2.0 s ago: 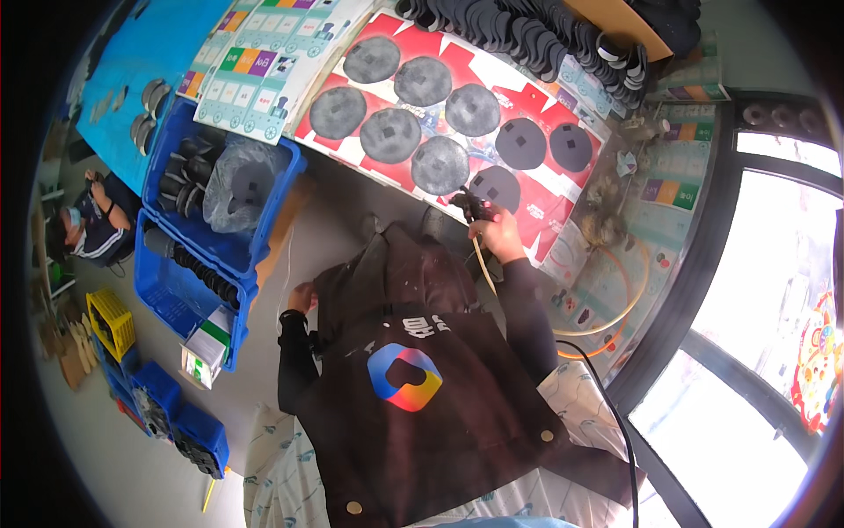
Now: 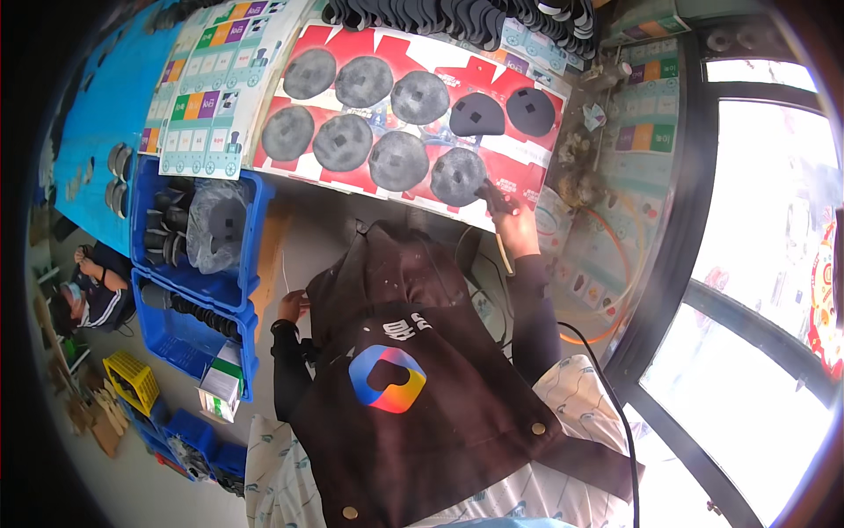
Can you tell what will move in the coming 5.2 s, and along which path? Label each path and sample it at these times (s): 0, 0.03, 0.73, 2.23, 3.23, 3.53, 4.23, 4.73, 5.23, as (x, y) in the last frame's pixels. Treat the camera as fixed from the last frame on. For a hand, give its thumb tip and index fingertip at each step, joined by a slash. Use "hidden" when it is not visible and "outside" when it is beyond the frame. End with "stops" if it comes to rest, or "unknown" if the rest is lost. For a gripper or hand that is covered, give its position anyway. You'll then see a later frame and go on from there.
spray gun with hose: (494, 198) (492, 201) (490, 197) (525, 131) (513, 133) (507, 138) (566, 129) (564, 124) (570, 114)
right hand: (495, 215)/(494, 202) (493, 216)/(493, 202) (492, 217)/(490, 211) (523, 134)/(524, 131) (513, 145)/(510, 149) (507, 146)/(505, 152) (566, 135)/(566, 136) (558, 136)/(553, 142) (566, 123)/(563, 127)

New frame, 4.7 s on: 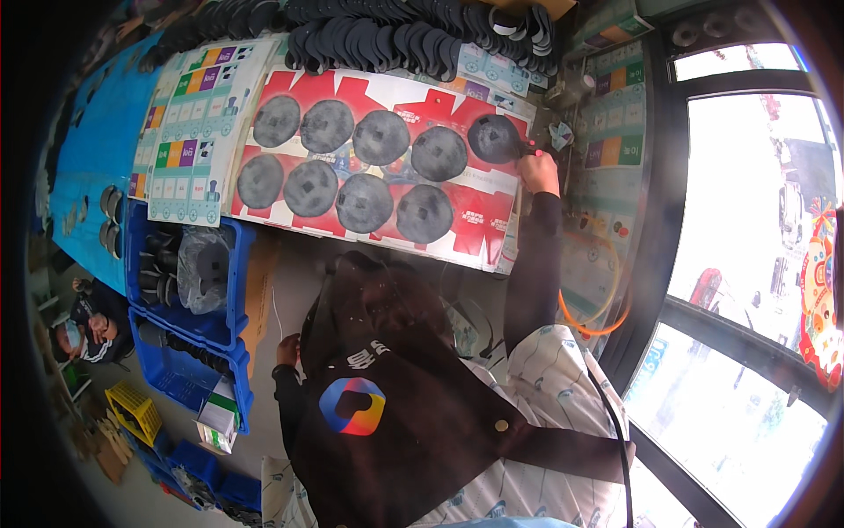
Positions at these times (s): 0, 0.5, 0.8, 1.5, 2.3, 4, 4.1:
left hand: (296, 336)/(301, 331) (293, 335)/(298, 330) (295, 336)/(300, 332) (297, 334)/(301, 329) (312, 336)/(313, 332) (156, 354)/(180, 313) (159, 352)/(179, 314)
right hand: (520, 162)/(517, 169) (526, 149)/(524, 153) (534, 157)/(531, 158) (534, 166)/(529, 168) (527, 202)/(528, 184) (164, 379)/(195, 392) (161, 375)/(194, 388)

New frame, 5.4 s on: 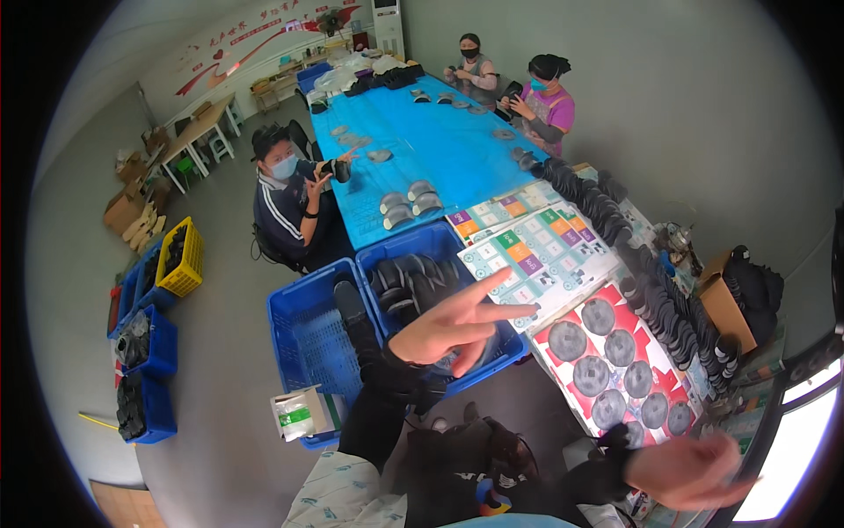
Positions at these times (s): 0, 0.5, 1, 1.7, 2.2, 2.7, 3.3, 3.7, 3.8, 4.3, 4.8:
left hand: (491, 323)/(507, 267) (507, 320)/(517, 266) (500, 306)/(508, 266) (443, 330)/(449, 317) (314, 336)/(321, 324) (528, 368)/(521, 368) (553, 335)/(554, 326) (534, 326)/(531, 315) (533, 331)/(529, 321) (533, 346)/(529, 339) (550, 347)/(546, 341)
right hand: (713, 449)/(747, 441) (517, 371)/(515, 323) (522, 362)/(519, 316) (514, 361)/(510, 338) (570, 334)/(558, 329) (554, 417)/(554, 421) (641, 359)/(634, 350) (582, 331)/(575, 324) (564, 392)/(545, 384) (554, 374)/(541, 363) (571, 365)/(561, 354)

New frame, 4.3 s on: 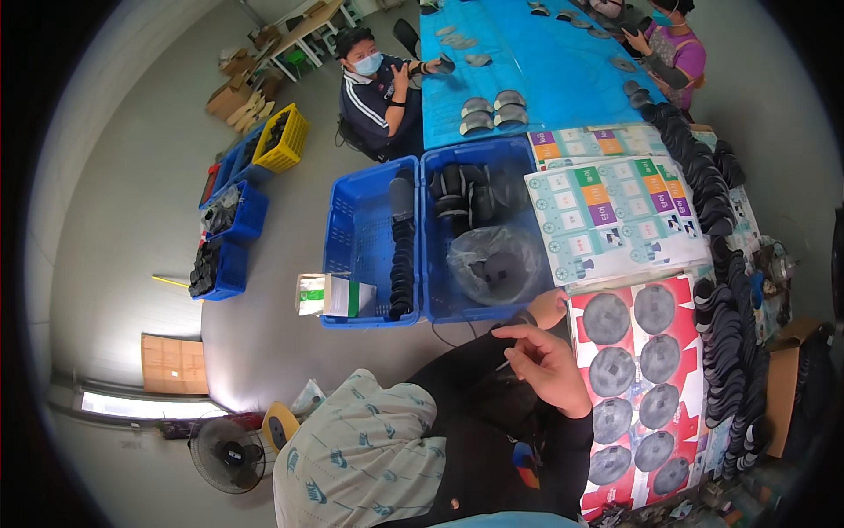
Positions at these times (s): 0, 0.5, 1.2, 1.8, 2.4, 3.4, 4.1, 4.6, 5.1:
round dark gray pad: (607, 318) (607, 318) (607, 318) (607, 318) (602, 321) (574, 197) (556, 188) stops
round dark gray pad: (612, 371) (612, 371) (612, 371) (612, 371) (604, 372) (614, 293) (577, 257) stops
left hand: (563, 307)/(564, 298) (577, 318)/(579, 309) (577, 299)/(579, 296) (601, 305)/(606, 293) (603, 299)/(600, 297) (554, 182)/(551, 182) (534, 171)/(533, 173) (531, 184)/(527, 190) (553, 222)/(555, 218)
right hand: (510, 356)/(500, 335) (541, 357)/(535, 337) (693, 445)/(675, 447) (632, 381)/(638, 372) (626, 362)/(627, 361) (623, 306)/(620, 303) (583, 279)/(588, 275) (579, 279)/(587, 272) (575, 463)/(574, 464)

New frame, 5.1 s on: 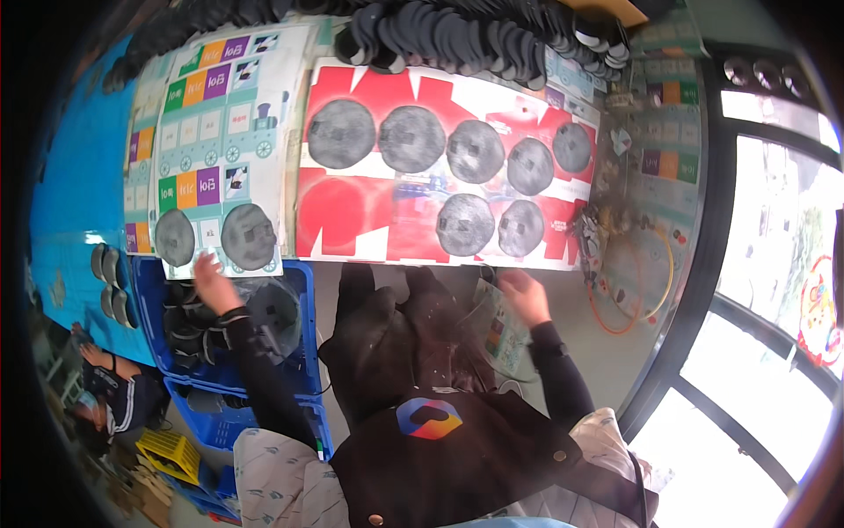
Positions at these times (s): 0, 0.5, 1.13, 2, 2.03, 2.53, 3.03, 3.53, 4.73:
round dark gray pad: (466, 224) (466, 224) (471, 229) (475, 241) (473, 246) (210, 157) (178, 177) stops
round dark gray pad: (521, 228) (521, 228) (515, 232) (516, 231) (518, 231) (390, 192) (250, 168) stops
left hand: (211, 258)/(209, 251) (476, 211)/(489, 193) (478, 209)/(480, 199) (471, 236)/(469, 227) (467, 244)/(465, 234) (192, 175)/(184, 170) (161, 202)/(159, 201) (169, 209)/(159, 207) (313, 127)/(311, 126)
right hand: (503, 285)/(503, 282) (537, 248)/(538, 241) (507, 216)/(501, 210) (522, 243)/(524, 237) (529, 247)/(531, 244) (402, 176)/(402, 173) (276, 159)/(277, 149) (314, 162)/(310, 148) (454, 136)/(451, 140)

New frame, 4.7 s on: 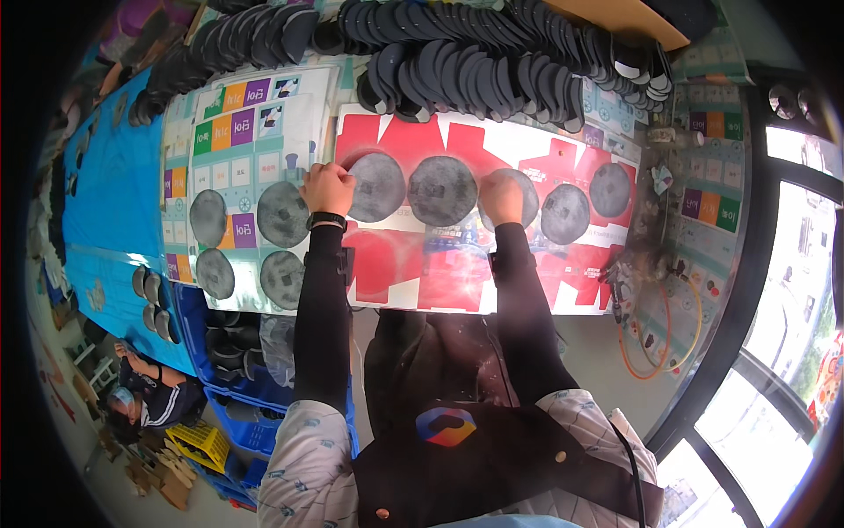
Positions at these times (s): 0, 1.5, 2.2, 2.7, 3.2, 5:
round dark gray pad: (372, 186) (213, 199) (208, 160) stops
round dark gray pad: (442, 190) (440, 220) (284, 147) stops
round dark gray pad: (508, 199) (508, 199) (508, 199) (508, 199) (508, 199) (522, 221)
left hand: (343, 176)/(341, 174) (206, 215)/(203, 210) (194, 182)/(192, 182) (209, 199)/(199, 198) (483, 214)/(471, 190) (497, 228)/(489, 226)
right hand: (487, 182)/(485, 185) (432, 209)/(437, 200) (309, 133)/(310, 125) (320, 159)/(320, 141) (584, 221)/(582, 216) (566, 216)/(568, 206)

